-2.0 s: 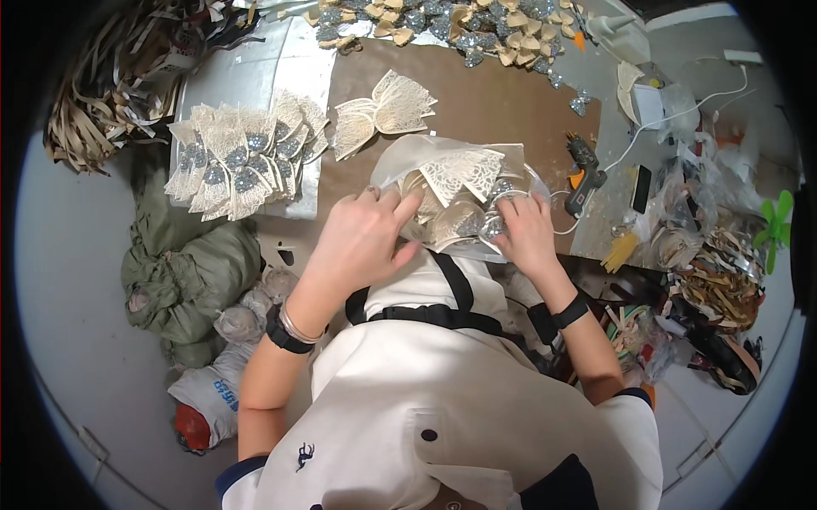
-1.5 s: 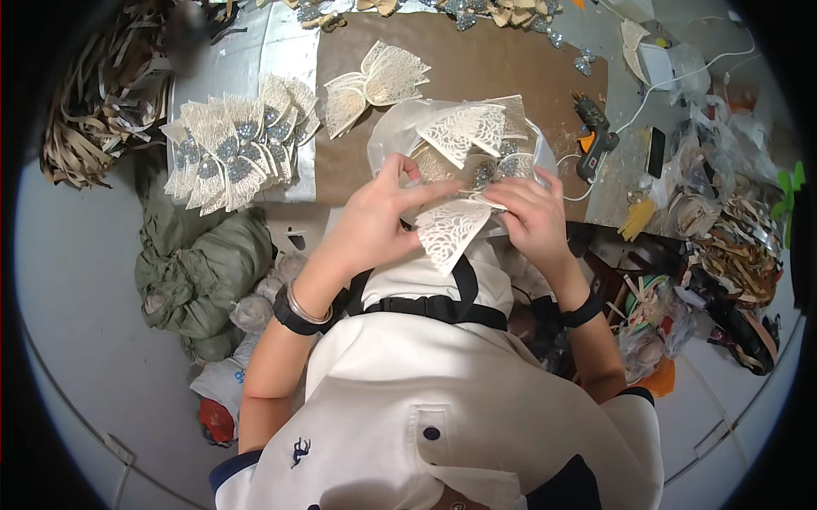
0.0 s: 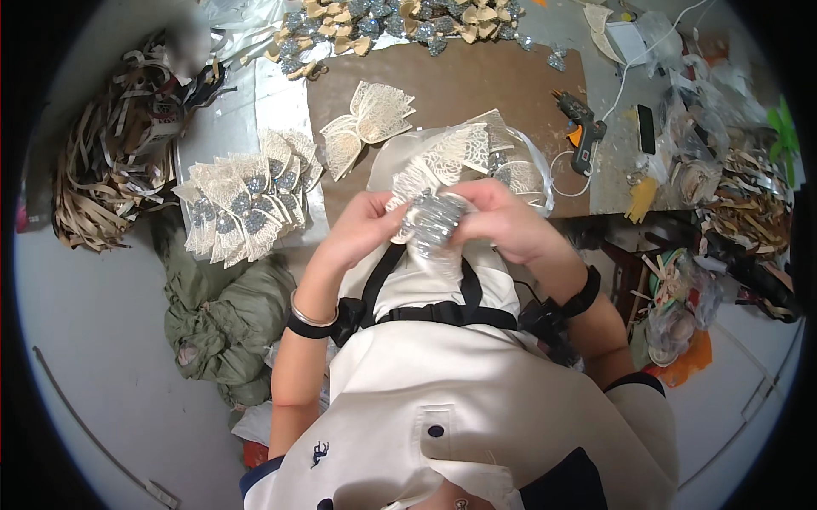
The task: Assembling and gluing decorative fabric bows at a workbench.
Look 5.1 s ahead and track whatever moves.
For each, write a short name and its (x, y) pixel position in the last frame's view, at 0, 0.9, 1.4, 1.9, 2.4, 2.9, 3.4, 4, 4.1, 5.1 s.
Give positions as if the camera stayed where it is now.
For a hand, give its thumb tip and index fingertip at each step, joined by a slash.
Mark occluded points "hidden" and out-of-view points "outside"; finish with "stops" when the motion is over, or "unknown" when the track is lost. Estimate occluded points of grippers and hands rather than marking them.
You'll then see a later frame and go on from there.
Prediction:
translucent plastic bag of finished bows: (466, 172) (457, 185) (493, 179) (490, 177) (456, 188) (453, 195) (453, 194) (475, 191) (477, 189) (487, 186)
lace bow with glitter centre: (431, 219) (453, 202) hidden hidden hidden hidden hidden hidden hidden hidden
left hand: (413, 206)/(419, 218) (369, 208)/(375, 201) (493, 224)/(504, 191) (489, 267)/(480, 205) (491, 229)/(498, 222) (491, 171)/(495, 163) (469, 201)/(477, 191) (473, 195)/(478, 190) (469, 217)/(483, 204) (427, 178)/(436, 172)
right hand: (445, 229)/(421, 218) (542, 228)/(535, 236) (579, 207)/(565, 213) (482, 225)/(485, 177) (474, 244)/(469, 232) (513, 222)/(515, 202) (486, 181)/(491, 172) (480, 216)/(488, 207) (478, 246)/(489, 239) (458, 187)/(451, 185)

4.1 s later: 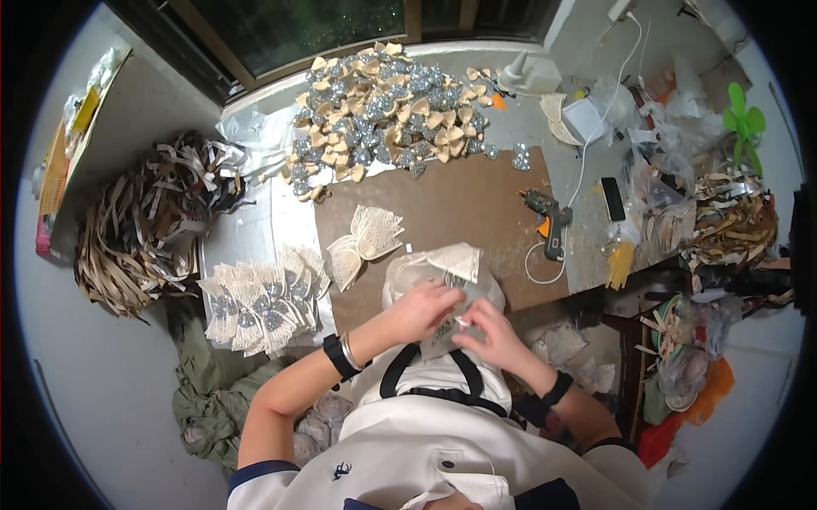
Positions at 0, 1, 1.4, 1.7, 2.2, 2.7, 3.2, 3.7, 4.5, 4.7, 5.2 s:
translucent plastic bag of finished bows: (443, 291) (424, 290) (446, 293) (456, 292) (469, 274) (476, 276) (368, 387) (356, 468) (332, 468) stops
left hand: (448, 314)/(458, 302) (413, 285)/(420, 279) (439, 293)/(444, 286) (447, 297)/(449, 293) (463, 304)/(460, 297) (444, 349)/(442, 337) (317, 467)/(312, 468) (326, 491)/(330, 495) (228, 353)/(241, 354) (231, 327)/(242, 334) (241, 305)/(240, 310)
right hand: (457, 337)/(467, 331) (441, 290)/(435, 289) (449, 296)/(450, 288) (456, 299)/(462, 296) (470, 313)/(476, 309) (516, 303)/(515, 310) (375, 355)/(373, 359) (351, 353)/(354, 355) (320, 320)/(354, 296) (303, 310)/(340, 286) (303, 310)/(341, 281)

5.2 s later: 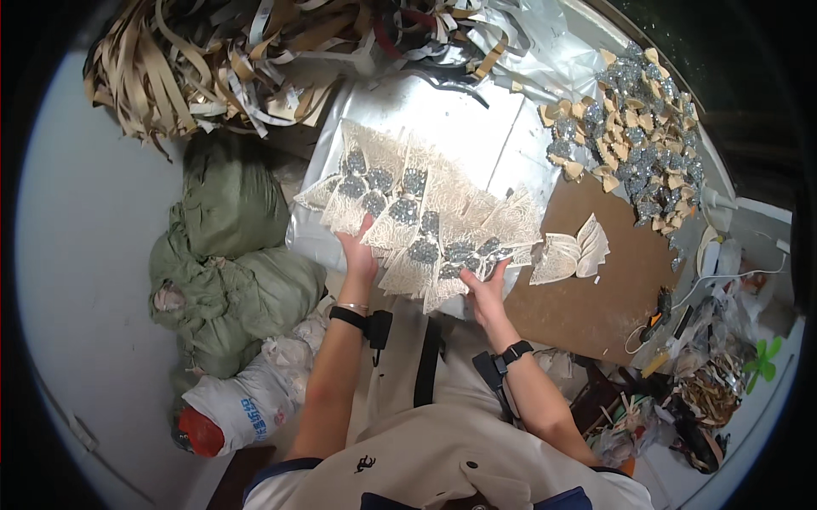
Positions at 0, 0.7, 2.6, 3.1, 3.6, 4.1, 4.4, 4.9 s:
stack of lace bows with glitter centres: (415, 217) (475, 131) stops
lace bow with glitter centre: (576, 254) (576, 254) (619, 357) (568, 225) (502, 157) stops
lace bow with glitter centre: hidden hidden (589, 254) (589, 254) (593, 251) (595, 263) (625, 306) (621, 322)
left hand: (369, 218)/(349, 212) (353, 161)/(334, 168) (595, 360)/(601, 346) (553, 229)/(533, 228) (569, 262)/(566, 243) (580, 275)/(576, 266) (599, 313)/(594, 302) (600, 333)/(599, 318)
right hand: (461, 272)/(505, 256) (535, 202)/(551, 195) (604, 344)/(603, 332) (585, 231)/(575, 224) (582, 289)/(575, 285) (600, 292)/(589, 281) (615, 299)/(616, 282) (608, 302)/(600, 294)

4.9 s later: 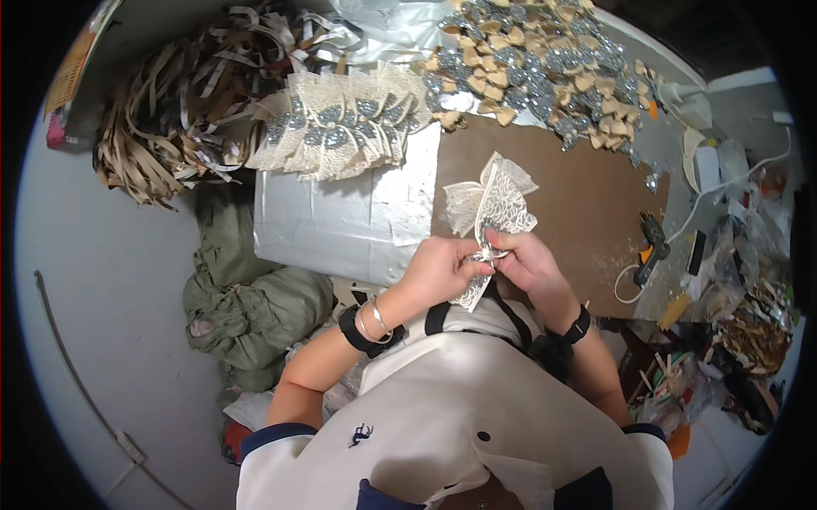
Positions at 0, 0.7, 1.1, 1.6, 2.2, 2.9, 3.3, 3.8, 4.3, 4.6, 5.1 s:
lace bow with glitter centre: (489, 246) (336, 114) (336, 114) (336, 114) (336, 114) (336, 114) (336, 114) hidden hidden hidden hidden
lace bow with glitter centre: (481, 194) (481, 194) (489, 194) (514, 220) (499, 258) (432, 186) (298, 127) (298, 120) stops
lace bow with glitter centre: hidden hidden hidden (484, 188) (484, 188) (484, 188) (484, 188) (474, 188) (481, 236) (486, 280) (452, 289)
left hand: (488, 267)/(485, 251) (439, 169)/(422, 150) (484, 199)/(479, 191) (517, 245)/(515, 230) (502, 278)/(492, 270) (419, 194)/(413, 194) (316, 130)/(291, 124) (471, 207)/(468, 178) (494, 253)/(495, 252) (490, 299)/(490, 296) (449, 310)/(427, 302)
right hand: (489, 230)/(480, 225) (523, 218)/(518, 216) (519, 232)/(511, 229) (516, 213)/(510, 211) (497, 250)/(499, 229) (444, 163)/(438, 161) (504, 210)/(498, 209) (521, 230)/(514, 228) (489, 229)/(487, 220) (484, 266)/(483, 238) (473, 268)/(469, 263)

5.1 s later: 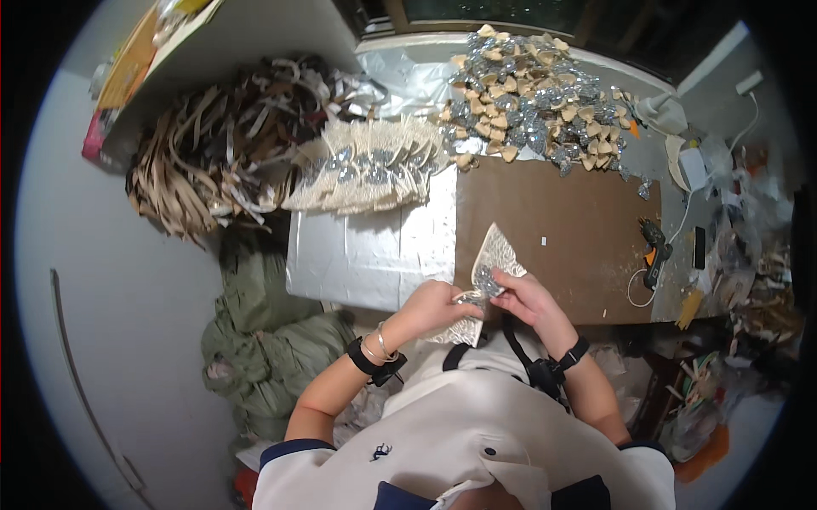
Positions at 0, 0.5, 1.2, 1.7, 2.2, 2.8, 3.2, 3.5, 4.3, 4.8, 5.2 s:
lace bow with glitter centre: (480, 291) (380, 147) hidden hidden hidden hidden hidden hidden hidden hidden hidden
clear plastic wrapper with rubber band: hidden (744, 299) (752, 287) (757, 289) (765, 293) (577, 304) (481, 313) (449, 277) (438, 253) (496, 248) (477, 260)
bundle of plain cream lace bows: hidden hidden (737, 287) (742, 291) (728, 300) (565, 298) (497, 298) (501, 291) (527, 271) stops
plain cream lace bow: hidden hidden hidden hidden hidden hidden hidden hidden (401, 259) (467, 247) (490, 255)
left hand: (480, 307)/(458, 307) (360, 157)/(348, 151) (618, 313)/(619, 305) (669, 324)/(666, 319) (706, 243)/(689, 232) (467, 232)/(485, 233) (333, 245)/(359, 241) (321, 253)/(340, 239) (367, 254)/(372, 254) (404, 206)/(398, 212) (387, 229)/(388, 235)
right hand: (497, 272)/(492, 271) (584, 342)/(577, 334) (715, 293)/(728, 298) (734, 297)/(741, 298) (726, 335)/(733, 319) (618, 307)/(605, 288) (582, 306)/(565, 283) (575, 314)/(566, 294) (558, 276)/(557, 261) (572, 268)/(572, 244) (562, 259)/(560, 226)

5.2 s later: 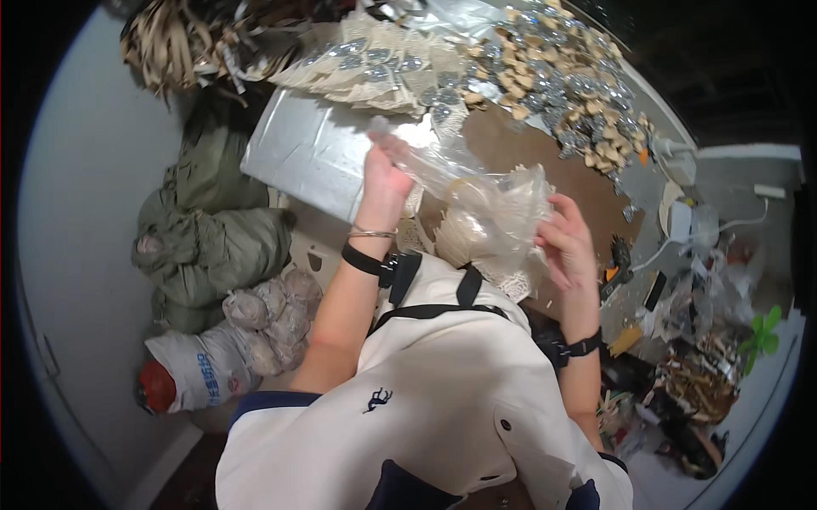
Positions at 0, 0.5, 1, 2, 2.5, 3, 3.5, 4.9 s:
clear plastic wrapper with rubber band: (460, 191) (292, 176) (280, 146) stops
bundle of plain cream lace bows: (488, 236) (488, 236) (488, 236) (488, 236) (488, 236) (488, 236) (488, 236) (514, 232)
plain cream lace bow: (472, 194) (568, 195) (602, 244) (520, 252) (519, 245) (589, 226) (582, 193) (535, 139)
plain cream lace bow: (415, 223) (415, 223) (415, 223) (406, 207) (426, 159) (535, 167) (597, 194) (532, 139)
left hand: (373, 132)/(372, 136) (302, 212)/(291, 207) (296, 188)/(278, 186) (391, 204)/(382, 204) (396, 156)/(396, 154) (513, 160)/(517, 161) (592, 217)/(595, 244) (514, 193)/(507, 172)
right hand: (544, 228)/(552, 197) (595, 252)/(590, 237) (613, 277)/(626, 264) (516, 271)/(509, 239) (530, 267)/(519, 241) (593, 227)/(574, 214) (592, 195)/(592, 168) (539, 229)/(547, 217)

